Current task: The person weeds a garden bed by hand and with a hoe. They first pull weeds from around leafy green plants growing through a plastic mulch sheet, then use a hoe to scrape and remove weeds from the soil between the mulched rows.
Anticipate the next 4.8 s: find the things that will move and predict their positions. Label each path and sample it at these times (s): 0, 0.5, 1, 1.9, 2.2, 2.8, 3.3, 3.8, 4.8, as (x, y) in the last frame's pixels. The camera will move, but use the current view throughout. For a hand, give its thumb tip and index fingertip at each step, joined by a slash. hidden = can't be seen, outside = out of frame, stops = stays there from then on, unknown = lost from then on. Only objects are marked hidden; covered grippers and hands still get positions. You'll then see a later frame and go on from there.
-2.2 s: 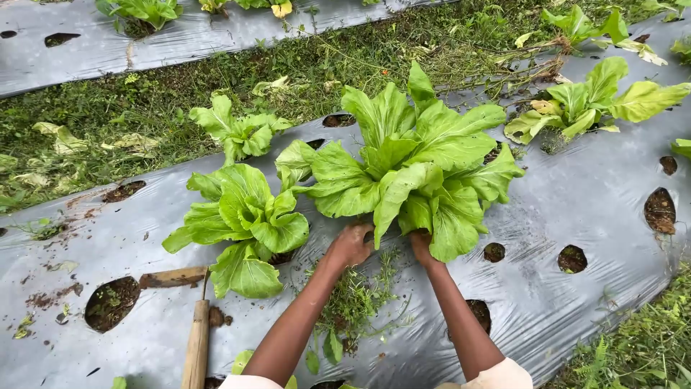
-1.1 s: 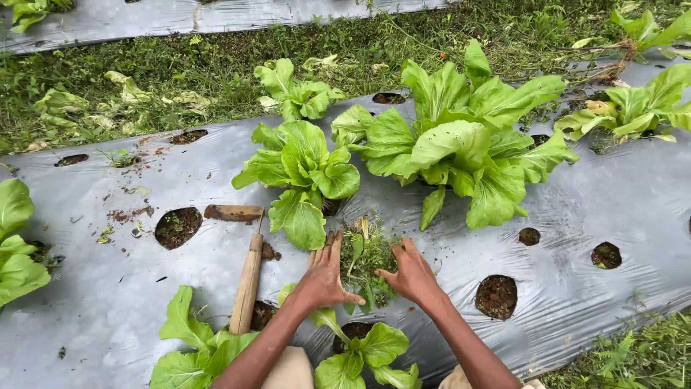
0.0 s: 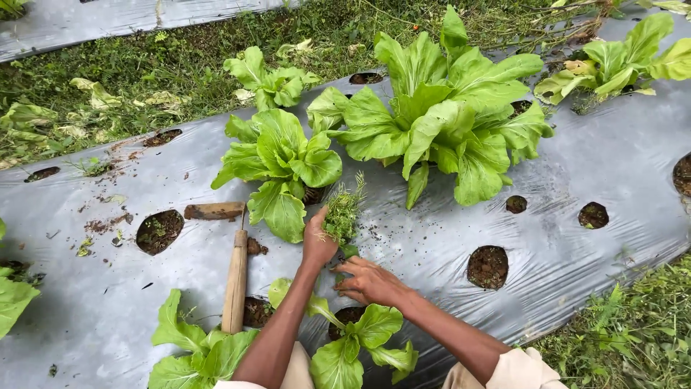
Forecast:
wooden-handled hand hoe: (239, 257) (239, 257) (239, 257) (239, 257) (239, 257) (239, 257) (236, 261) (269, 233) outside
bunch of thin green weeds: (341, 216) (358, 242) (364, 244) (212, 261) (220, 263) (260, 279) (270, 299) (306, 304) outside
left hand: (336, 232)/(329, 210) (356, 273)/(351, 222) (340, 245)/(358, 235) (215, 286)/(206, 279) (231, 261)/(238, 293) (268, 271)/(286, 276) (290, 311)/(293, 316) (326, 298)/(321, 332) outside
right hand: (340, 293)/(339, 289) (377, 250)/(377, 238) (379, 248)/(376, 226) (255, 260)/(247, 238) (272, 265)/(266, 249) (274, 258)/(266, 250) (222, 260)/(248, 262) (251, 227)/(264, 226) outside

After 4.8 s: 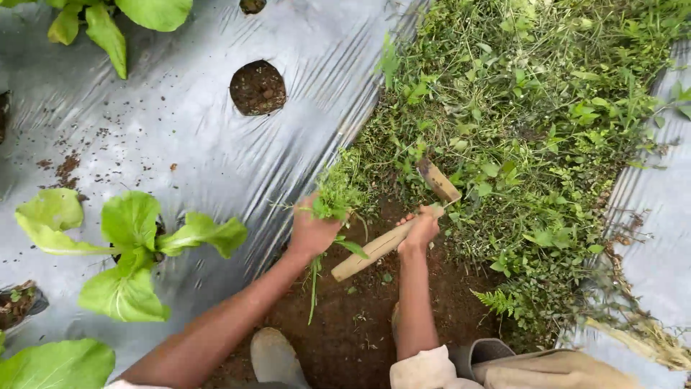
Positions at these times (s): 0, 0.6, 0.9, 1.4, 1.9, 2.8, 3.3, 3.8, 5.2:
wooden-handled hand hoe: (408, 229) (398, 224) (391, 230) (401, 222) (408, 212) (393, 220) (393, 223) (397, 216) (388, 224)
bunch of thin green weeds: (336, 194) (335, 221) stops
left hand: (350, 215)/(338, 226) (352, 242)/(356, 228) (397, 198)/(397, 181) (378, 180)/(377, 171) (379, 175)/(376, 179) (371, 199)/(369, 201) (371, 183)/(367, 166) (364, 195)/(365, 189) (359, 200)/(358, 199)
right hand: (420, 207)/(421, 212) (410, 203)/(406, 209) (399, 208)/(396, 214) (409, 203)/(400, 211) (415, 192)/(409, 203) (398, 203)/(390, 211) (394, 206)/(388, 216) (401, 200)/(395, 207) (392, 207)/(388, 213)

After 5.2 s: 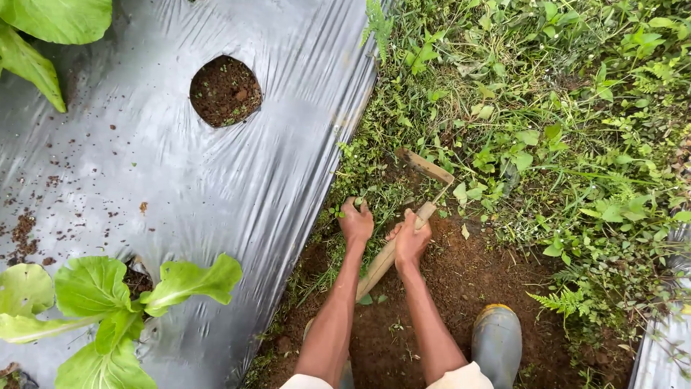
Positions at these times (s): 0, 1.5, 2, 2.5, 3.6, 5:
wooden-handled hand hoe: (406, 232) (451, 241) (457, 238) (449, 244) (410, 250) (427, 227)
left hand: (368, 208)/(367, 206) (402, 213)/(393, 188) (423, 196)/(426, 185) (422, 207)/(417, 204) (374, 202)/(375, 186) (400, 204)/(402, 193)
right hand: (408, 212)/(404, 219) (462, 221)/(457, 225) (460, 220)/(458, 223) (447, 225)/(445, 228) (408, 230)/(405, 236) (425, 206)/(423, 213)

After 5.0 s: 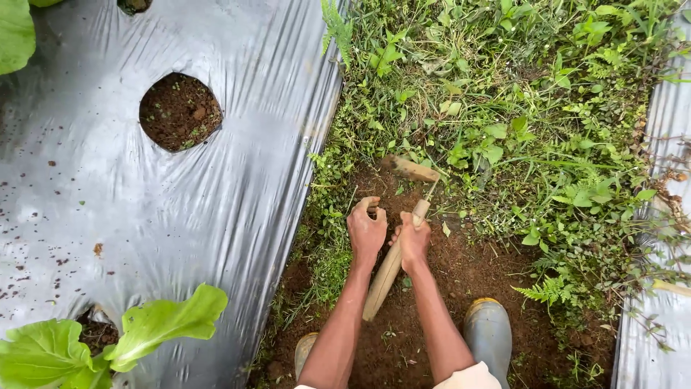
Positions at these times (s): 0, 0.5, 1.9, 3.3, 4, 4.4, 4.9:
wooden-handled hand hoe: (407, 232) (430, 233) (397, 237) (394, 246) (388, 260) (403, 249) (393, 259)
left hand: (378, 212)/(379, 201) (382, 210)/(381, 202) (346, 227)/(343, 221) (347, 238)/(353, 233) (337, 247)/(343, 243) (343, 229)/(345, 221) (348, 226)/(345, 216)
right hand: (403, 212)/(402, 219) (424, 214)/(423, 218) (392, 217)/(391, 223) (388, 228)/(389, 233) (380, 244)/(381, 245) (400, 237)/(399, 236) (384, 248)/(381, 250)

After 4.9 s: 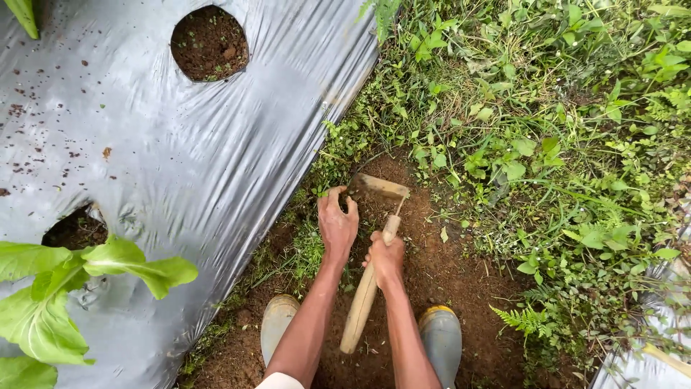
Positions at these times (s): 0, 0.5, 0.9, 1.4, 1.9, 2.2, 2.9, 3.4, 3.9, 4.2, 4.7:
wooden-handled hand hoe: (382, 249) (384, 251) (408, 241) (404, 243) (401, 245) (392, 246) (415, 233) (425, 229) (413, 223) (411, 226) (424, 230)
clump of soil and roots: hidden hidden hidden hidden hidden hidden hidden (313, 213) (321, 212) (319, 191) (317, 208)
left hand: (347, 204)/(348, 194) (359, 201)/(353, 197) (355, 201)/(353, 200) (363, 205)/(364, 208) (357, 197)/(356, 201) (355, 197)/(354, 201) (345, 204)/(348, 208) (313, 216)/(317, 221) (313, 215)/(317, 221) (306, 186)/(310, 192) (332, 207)/(327, 216)
right hand: (376, 235)/(374, 237) (376, 241)/(376, 243) (401, 229)/(403, 228) (394, 234)/(396, 235) (393, 234)/(393, 233) (380, 239)/(382, 238) (406, 218)/(405, 217) (417, 210)/(419, 212) (403, 206)/(403, 209) (399, 207)/(401, 210) (412, 212)/(415, 215)

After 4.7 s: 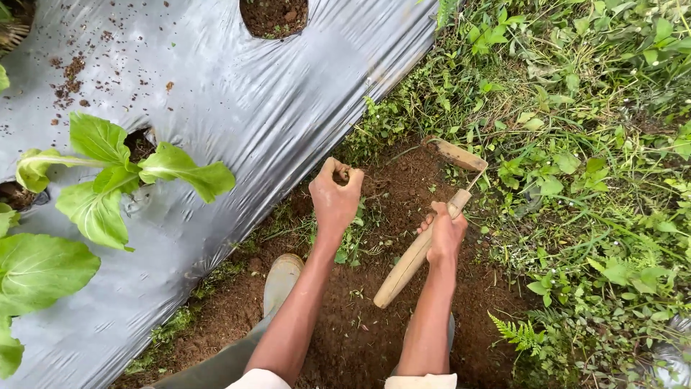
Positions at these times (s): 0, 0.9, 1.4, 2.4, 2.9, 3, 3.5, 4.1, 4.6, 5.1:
wooden-handled hand hoe: (442, 224) (414, 215) (430, 192) (421, 195) (414, 187) (428, 173) (424, 183) (427, 198) (400, 205) (394, 218)
left hand: (355, 178)/(348, 186) (399, 167)/(410, 131) (379, 173)/(378, 161) (397, 138)/(398, 109) (366, 160)/(374, 146) (366, 160)/(372, 151) (383, 163)/(382, 160) (385, 158)/(387, 149) (379, 167)/(384, 155) (376, 174)/(379, 162)
right hand: (434, 204)/(436, 208) (415, 197)/(414, 201) (435, 168)/(429, 173) (421, 171)/(418, 182) (418, 160)/(412, 173) (439, 146)/(428, 160) (429, 161)/(423, 171) (429, 175)/(426, 181) (400, 181)/(397, 189) (393, 201)/(393, 208)

